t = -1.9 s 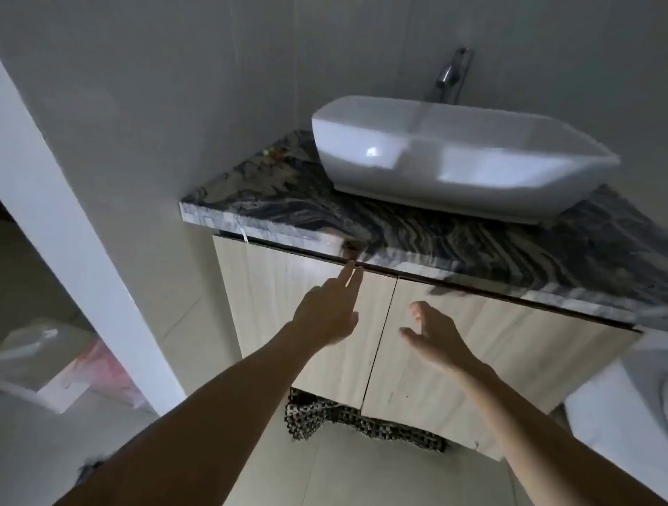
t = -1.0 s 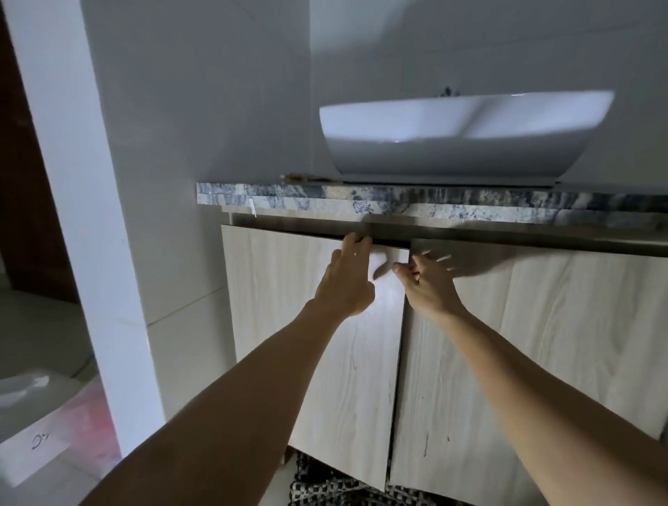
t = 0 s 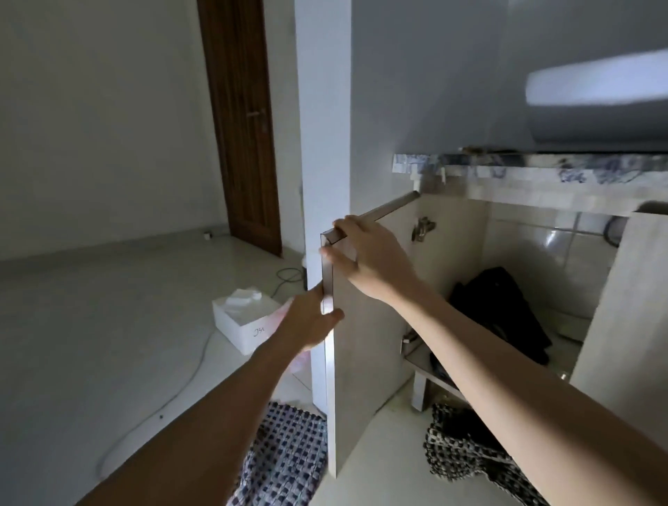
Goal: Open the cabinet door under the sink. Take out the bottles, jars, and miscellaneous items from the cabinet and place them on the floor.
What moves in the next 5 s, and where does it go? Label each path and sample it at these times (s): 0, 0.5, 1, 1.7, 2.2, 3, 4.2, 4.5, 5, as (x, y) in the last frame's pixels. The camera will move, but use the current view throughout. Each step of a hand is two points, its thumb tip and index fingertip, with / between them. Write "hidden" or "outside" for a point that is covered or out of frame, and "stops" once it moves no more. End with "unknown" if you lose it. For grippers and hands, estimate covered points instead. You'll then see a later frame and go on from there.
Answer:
left wooden cabinet door: (371, 329) (369, 316) (378, 370) stops
right wooden cabinet door: (626, 334) (626, 334) (626, 334) outside outside outside outside stops
left hand: (341, 308)/(340, 286) (360, 310)/(350, 288) (555, 340)/(546, 309) (639, 302)/(632, 301) (652, 340)/(645, 344) unknown
right hand: (324, 246)/(338, 230) (348, 252)/(354, 219) (636, 321)/outside (652, 278)/outside outside unknown

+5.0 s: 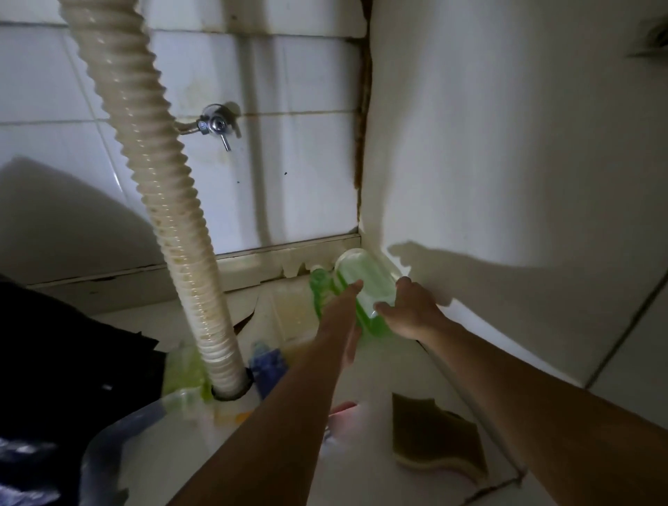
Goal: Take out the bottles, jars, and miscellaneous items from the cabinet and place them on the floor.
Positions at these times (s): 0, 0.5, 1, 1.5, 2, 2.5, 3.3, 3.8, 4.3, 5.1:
large pump bottle of green soap: (369, 289) (371, 292) (387, 321) (416, 449) outside outside outside stops
green dish soap bottle with white cap: (323, 291) (323, 291) (323, 291) (323, 291) (323, 291) (323, 291) (323, 291) (323, 291) (334, 307) (382, 341)
square pale yellow pump bottle: (293, 313) (293, 313) (293, 313) (293, 313) (293, 313) (293, 313) (293, 313) (293, 313) (295, 326) (315, 313)
left hand: (363, 286)/(364, 293) (351, 273)/(363, 294) (358, 308)/(366, 313) (415, 358)/(400, 384) unknown
right hand: (374, 302)/(398, 284) (359, 296)/(388, 302) (384, 302)/(394, 323) outside unknown

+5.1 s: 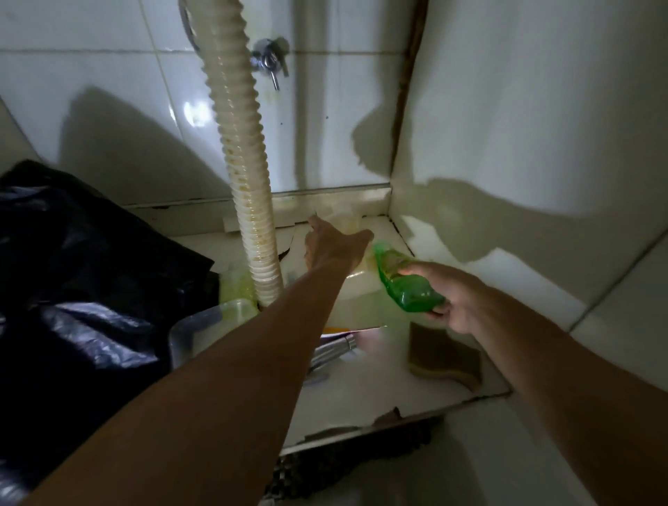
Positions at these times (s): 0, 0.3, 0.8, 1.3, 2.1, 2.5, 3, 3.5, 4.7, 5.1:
green dish soap bottle with white cap: (405, 280) (473, 376) hidden hidden outside outside outside outside stops
square pale yellow pump bottle: (350, 248) (358, 348) outside outside outside outside outside outside stops
small yellow-green pump bottle: (237, 289) (237, 289) (237, 289) (237, 289) (237, 289) (237, 289) (237, 289) (237, 289) (245, 301) (223, 265)
small blue pump bottle: (305, 305) (305, 305) (305, 305) (305, 305) (305, 305) (305, 305) (305, 305) (305, 305) (299, 291) (337, 298)
left hand: (369, 233)/(323, 222) (374, 302)/(310, 288) outside outside outside outside outside outside (256, 290)/(226, 277) (239, 270)/(224, 269)
right hand: (395, 270)/(413, 276) (481, 359)/(468, 368) unknown

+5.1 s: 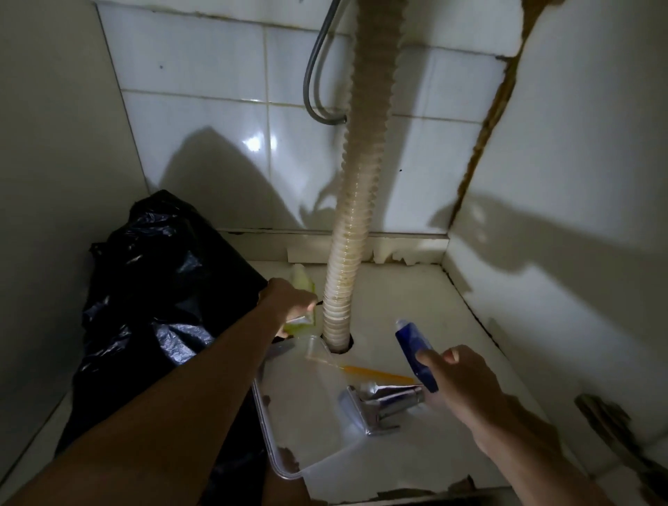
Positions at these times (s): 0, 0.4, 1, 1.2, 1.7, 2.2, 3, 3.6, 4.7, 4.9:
small yellow-green pump bottle: (301, 300) (279, 369) outside outside outside outside outside stops
small blue pump bottle: (417, 353) (500, 499) hidden outside outside outside outside stops
clear plastic container: (311, 407) (311, 407) (311, 407) (311, 407) (311, 407) (311, 407) (311, 407) (300, 409) outside outside
yellow and pink sponge: (532, 423) (532, 423) (532, 423) (532, 423) (532, 423) (532, 423) (532, 423) (509, 426) outside outside
left hand: (314, 308)/(296, 303) (301, 374)/(288, 368) outside outside outside outside outside (310, 501)/(317, 461) outside outside
right hand: (416, 348)/(428, 359) (493, 494)/outside unknown

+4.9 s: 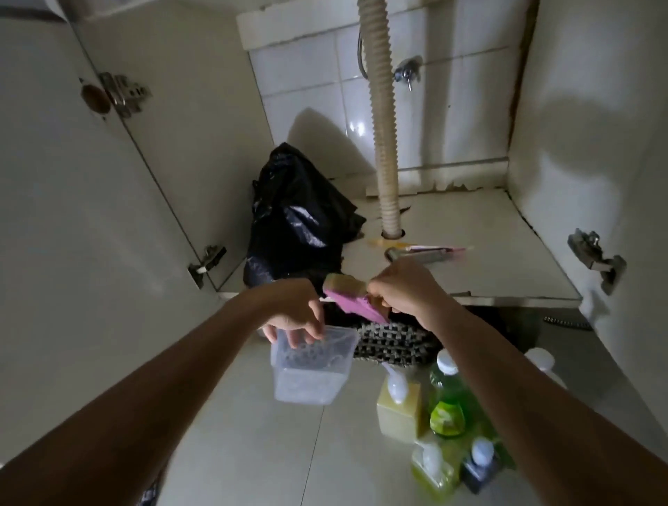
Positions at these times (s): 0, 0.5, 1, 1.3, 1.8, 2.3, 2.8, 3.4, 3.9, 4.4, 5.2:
clear plastic container: (312, 365) (326, 485) (330, 482) (358, 488) stops
yellow and pink sponge: (354, 297) (371, 469) outside outside outside outside stops
chrome sprayer head: (415, 257) (415, 257) (415, 257) (415, 257) (415, 257) (415, 257) (415, 257) (417, 259) (419, 269) (378, 270) (313, 494)
red and white toothpaste tube: (436, 249) (436, 249) (436, 249) (436, 249) (436, 249) (436, 249) (436, 249) (420, 243) (422, 241) (433, 281) outside
orange toothbrush: (395, 244) (395, 244) (395, 244) (395, 244) (395, 244) (395, 244) (395, 244) (390, 242) (396, 238) (401, 234) (387, 407)
left hand: (319, 333)/(320, 336) (324, 464)/(324, 462) (330, 466)/(324, 472) outside outside outside (372, 287)/(374, 281) (410, 266)/(401, 251) (411, 278)/(400, 267) (387, 282)/(360, 298) (328, 486)/outside
right hand: (371, 289)/(374, 297) (373, 445)/(385, 446) outside outside outside outside (435, 270)/(428, 265) (426, 244)/(427, 242) (440, 241)/(435, 236) (416, 276)/(434, 268) outside/(351, 497)

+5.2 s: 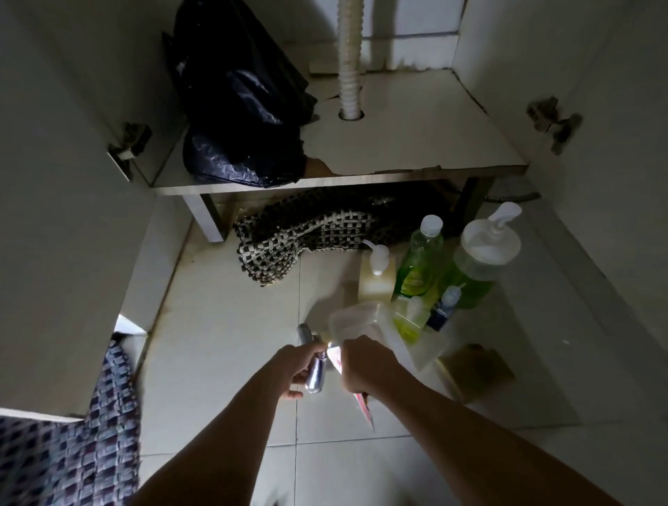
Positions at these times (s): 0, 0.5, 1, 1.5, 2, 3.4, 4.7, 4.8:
chrome sprayer head: (312, 360) (348, 356) (340, 359) stops
red and white toothpaste tube: (352, 386) (391, 383) (376, 398) (376, 398) (376, 398) (376, 398) (384, 401) (381, 406)
orange toothbrush: (379, 276) (372, 362) (394, 385) (394, 385) (394, 385) (394, 385) (394, 385) hidden
black plastic bag: (242, 99) (242, 99) (242, 99) (232, 95) (241, 114) (224, 419) (250, 428) (250, 428)
left hand: (328, 349)/(319, 367) (360, 341)/(349, 362) (339, 322)/(312, 338) (213, 131)/(198, 138) (242, 157)/(240, 157) (208, 355)/(214, 320) (417, 396)/(392, 403) (413, 404)/(396, 406)
right hand: (351, 365)/(351, 352) (388, 366)/(388, 357) (367, 341)/(380, 343) (272, 124)/(293, 135) (240, 121)/(242, 122) (238, 426)/(248, 406) (368, 351)/(357, 360) (371, 364)/(365, 373)

